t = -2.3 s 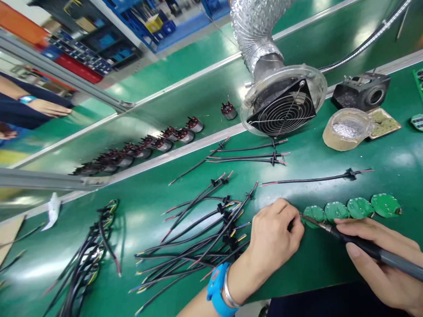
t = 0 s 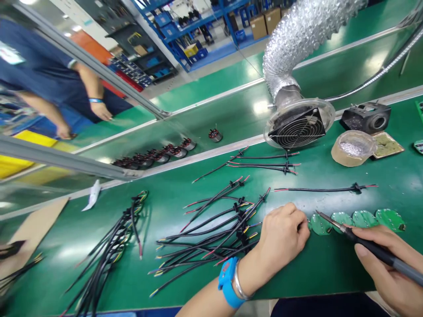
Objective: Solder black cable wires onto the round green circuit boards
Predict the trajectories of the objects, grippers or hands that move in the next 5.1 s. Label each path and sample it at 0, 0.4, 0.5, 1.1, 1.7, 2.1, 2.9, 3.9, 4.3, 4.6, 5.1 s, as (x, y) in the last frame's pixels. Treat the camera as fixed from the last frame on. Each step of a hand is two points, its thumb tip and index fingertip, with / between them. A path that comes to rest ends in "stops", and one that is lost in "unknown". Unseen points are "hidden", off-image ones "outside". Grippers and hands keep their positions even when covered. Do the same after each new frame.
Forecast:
soldering iron: (375, 250) (374, 244) (374, 242) (371, 233) outside (378, 243) (407, 244) (399, 256) (408, 251) (404, 254) (402, 253)
black cable with red lead: (252, 244) (268, 238) stops
black cable with red lead: (325, 190) (325, 190) (325, 190) (325, 190) (305, 209) (282, 228) (276, 230) (276, 231) (276, 230) (276, 228) (274, 224)
left hand: (303, 224)/(305, 228) (276, 200)/(277, 198) (242, 181)/(244, 182) (235, 180)/(238, 184) (314, 208)/(320, 218) (333, 229)/(330, 227) (320, 220)/(324, 224) (318, 218)/(322, 222) (318, 219)/(322, 222) (322, 221)/(325, 225) (318, 219)/(321, 225)

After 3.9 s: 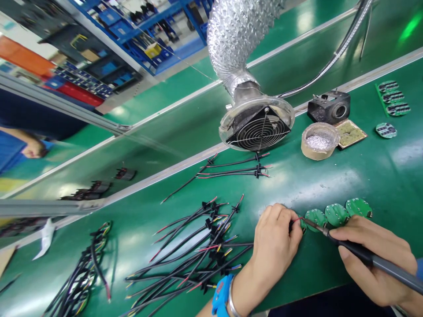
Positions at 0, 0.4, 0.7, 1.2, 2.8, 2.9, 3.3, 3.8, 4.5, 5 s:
soldering iron: (362, 254) (371, 245) (368, 247) (366, 249) hidden hidden (368, 226) (392, 243) (390, 249) (402, 248)
black cable with red lead: (248, 245) (248, 244) (246, 243) (246, 238) (263, 233) hidden hidden hidden hidden hidden
black cable with red lead: (233, 175) (233, 175) (233, 175) (233, 175) (239, 176) (250, 198) (276, 228) (267, 220) stops
left hand: (293, 220)/(296, 224) (293, 221)/(296, 224) (295, 223)/(299, 227) (293, 220)/(296, 227) (264, 181)/(268, 180) (281, 195)/(286, 196) (324, 223)/(322, 229) (310, 216)/(313, 219) stops
right hand: (342, 242)/(332, 235) (353, 241)/(343, 231) (350, 242)/(342, 233) (347, 241)/(338, 233) unknown

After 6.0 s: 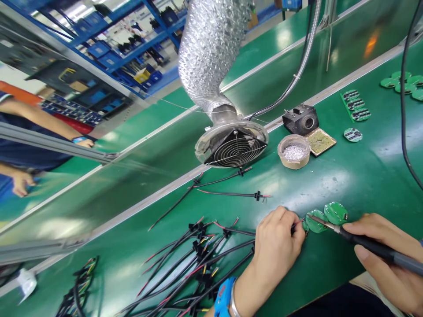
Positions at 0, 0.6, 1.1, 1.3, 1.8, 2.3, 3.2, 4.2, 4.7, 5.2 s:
soldering iron: (371, 246) (366, 244) (364, 252) (369, 250) (355, 233) (358, 232) (389, 230) (391, 230) (386, 231) (387, 232)
black cable with red lead: (235, 194) (235, 194) (235, 194) (235, 194) (235, 194) (271, 221) (267, 232) stops
left hand: (294, 223)/(298, 228) (297, 224)/(300, 229) (296, 224)/(300, 229) (296, 223)/(300, 230) (295, 222)/(296, 220) (306, 218)/(301, 222) (309, 222)/(311, 230) (311, 218)/(314, 224) (312, 216)/(315, 222) (312, 215)/(314, 220)
right hand: (358, 243)/(346, 232) (348, 241)/(338, 232) (349, 245)/(337, 237) (357, 244)/(345, 236) (344, 237)/(336, 218) (326, 229)/(329, 222) (361, 221)/(354, 202) (371, 228)/(362, 220) (367, 228)/(357, 220) (366, 229)/(355, 221)

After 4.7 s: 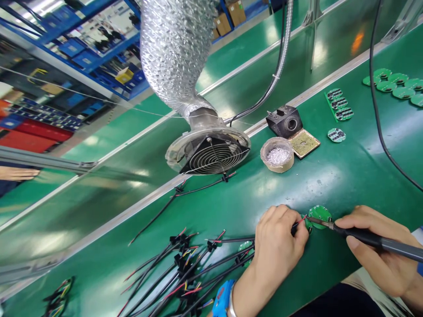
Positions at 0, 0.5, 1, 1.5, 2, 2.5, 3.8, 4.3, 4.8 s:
soldering iron: (367, 238) (367, 240) (379, 234) (371, 240) (377, 237) (378, 233) (376, 232) hidden hidden
strip of round green circuit boards: (312, 220) (312, 220) (312, 220) (312, 220) (312, 220) (312, 220) (312, 220) (313, 222) (326, 215)
black cable with red lead: (255, 240) (255, 238) (255, 238) (255, 238) (255, 238) (254, 237) (254, 237) (263, 233) (263, 233)
left hand: (297, 222)/(300, 228) (297, 220)/(300, 226) (297, 219)/(300, 226) (297, 221)/(300, 226) (297, 221)/(300, 226) (299, 222)/(302, 225) (301, 221)/(303, 227) (308, 227)/(305, 229) (229, 186)/(224, 178)
right hand: (349, 234)/(339, 227) (348, 236)/(337, 228) (360, 230)/(350, 222) (351, 237)/(339, 227) (359, 234)/(350, 226) (359, 229)/(350, 222) (357, 229)/(348, 218) unknown

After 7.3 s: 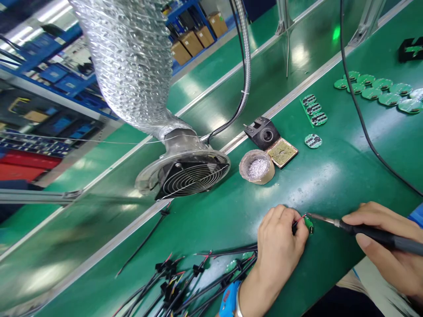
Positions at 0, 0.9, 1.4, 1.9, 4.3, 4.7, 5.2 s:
soldering iron: (373, 234) (371, 236) (371, 237) (377, 225) hidden hidden outside
black cable with red lead: (251, 247) (251, 246) (252, 245) (252, 246) (249, 236) stops
left hand: (295, 220)/(299, 226) (300, 222)/(302, 229) (298, 221)/(302, 229) (300, 221)/(303, 228) outside/(167, 316) outside outside
right hand: (357, 231)/(345, 223) (355, 232)/(347, 228) (354, 232)/(344, 227) (356, 216)/(347, 211) unknown

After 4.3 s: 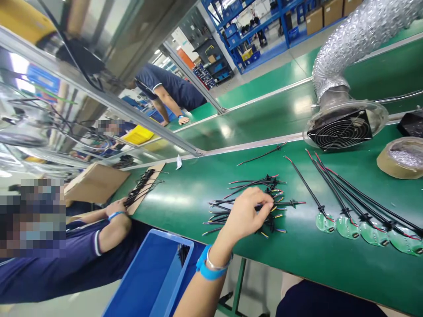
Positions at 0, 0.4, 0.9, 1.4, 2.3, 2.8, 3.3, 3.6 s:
soldering iron: hidden hidden (367, 252) (355, 243) (356, 251) (351, 245) (343, 258) (377, 262)
black cable with multicolored leads: (245, 217) (241, 216) (282, 225) (284, 216) (283, 226) (281, 226) (281, 227) (278, 226)
left hand: (274, 202)/(277, 203) (264, 215)/(268, 218) (324, 234)/(314, 232) (325, 232)/(315, 233) (322, 224)/(313, 223) (321, 226)/(312, 228) (320, 222)/(311, 223) (318, 236)/(312, 234)

